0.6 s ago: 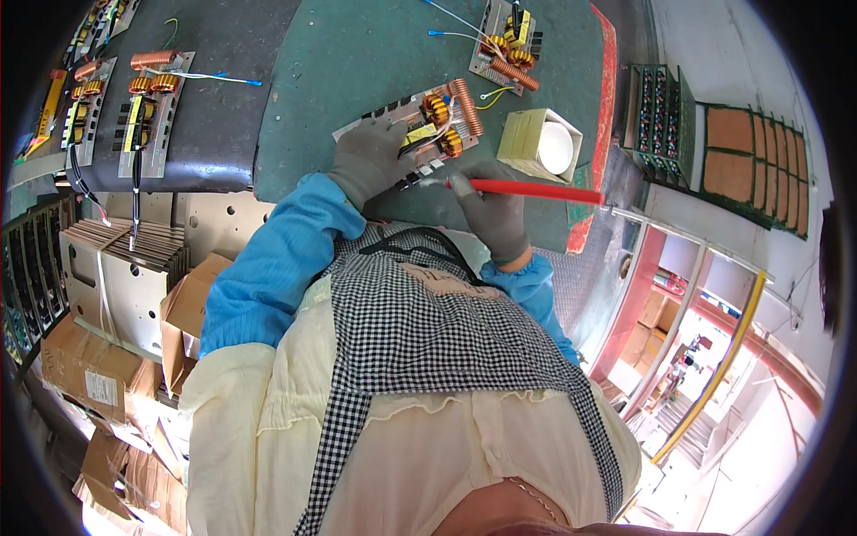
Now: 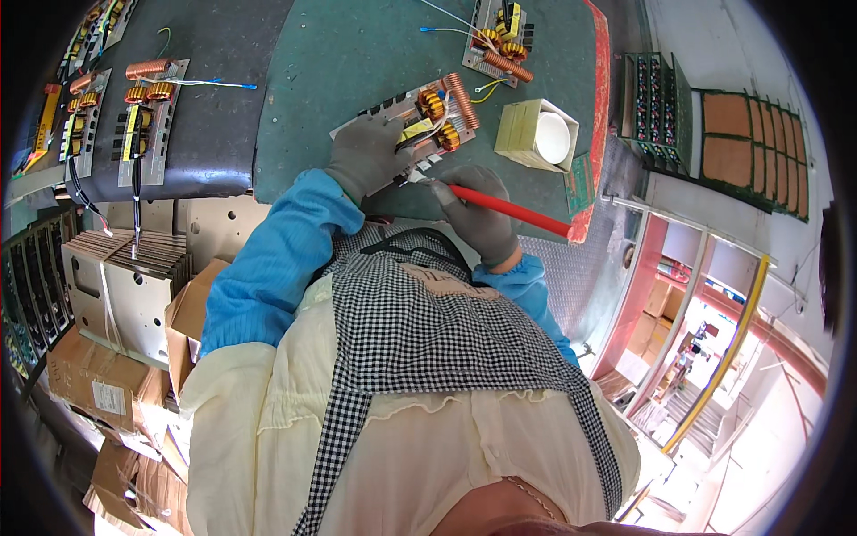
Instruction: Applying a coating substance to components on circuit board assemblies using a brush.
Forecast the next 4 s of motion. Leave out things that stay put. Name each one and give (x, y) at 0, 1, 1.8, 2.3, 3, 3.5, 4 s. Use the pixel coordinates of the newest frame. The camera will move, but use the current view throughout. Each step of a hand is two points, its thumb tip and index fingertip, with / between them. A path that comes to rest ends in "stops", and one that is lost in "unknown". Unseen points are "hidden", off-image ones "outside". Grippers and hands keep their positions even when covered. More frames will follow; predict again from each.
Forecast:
red-handled brush: (495, 205) (580, 177) (495, 168) (474, 181) (508, 178) (505, 177) (606, 192)
circuit board with copper coils: (407, 131) (404, 133) (408, 135) (408, 135) (407, 135) (409, 134) (406, 154)
left hand: (407, 154)/(395, 133) (396, 152)/(389, 122) (408, 155)/(392, 134) (408, 157)/(392, 135) (408, 157)/(393, 132) (407, 155)/(395, 131) (381, 156)/(394, 137)
right hand: (435, 191)/(444, 185) (565, 155)/(568, 142) (427, 175)/(438, 170) (416, 184)/(426, 178) (438, 179)/(452, 177) (448, 170)/(457, 169) (577, 163)/(583, 151)

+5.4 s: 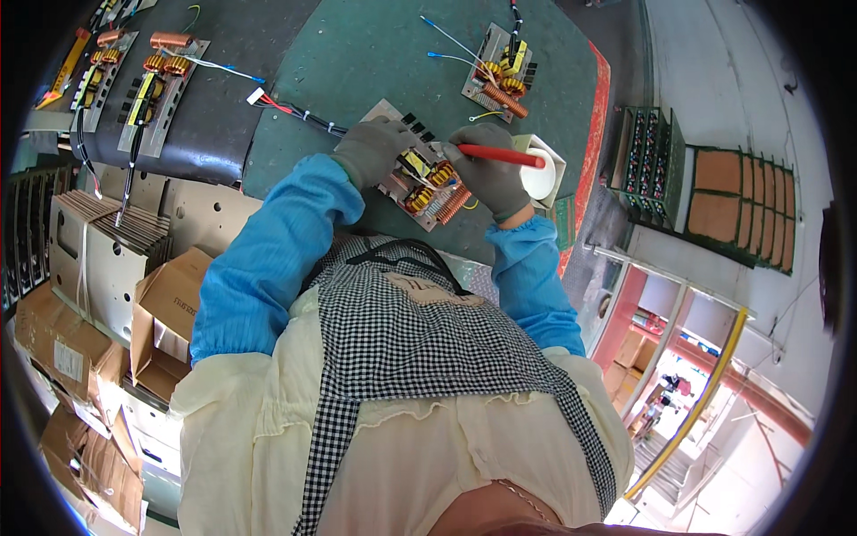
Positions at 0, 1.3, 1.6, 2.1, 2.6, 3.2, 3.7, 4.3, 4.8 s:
red-handled brush: (489, 153) (490, 147) (487, 150) (479, 138) (496, 134) (495, 123) (485, 110) (484, 114) (574, 166)
left hand: (391, 174)/(410, 145) (392, 185)/(415, 145) (393, 171)/(412, 147) (392, 165)/(414, 144) (391, 165)/(411, 146) (393, 173)/(412, 146) (393, 168)/(413, 147) (391, 168)/(410, 146) (392, 167)/(398, 160)
right hand: (449, 147)/(457, 145) (442, 137)/(455, 137) (442, 141)/(452, 138) (432, 134)/(442, 131) (438, 125)/(450, 119) (436, 120)/(449, 116) (428, 112)/(437, 108) (428, 117)/(440, 108) (525, 136)/(531, 128)

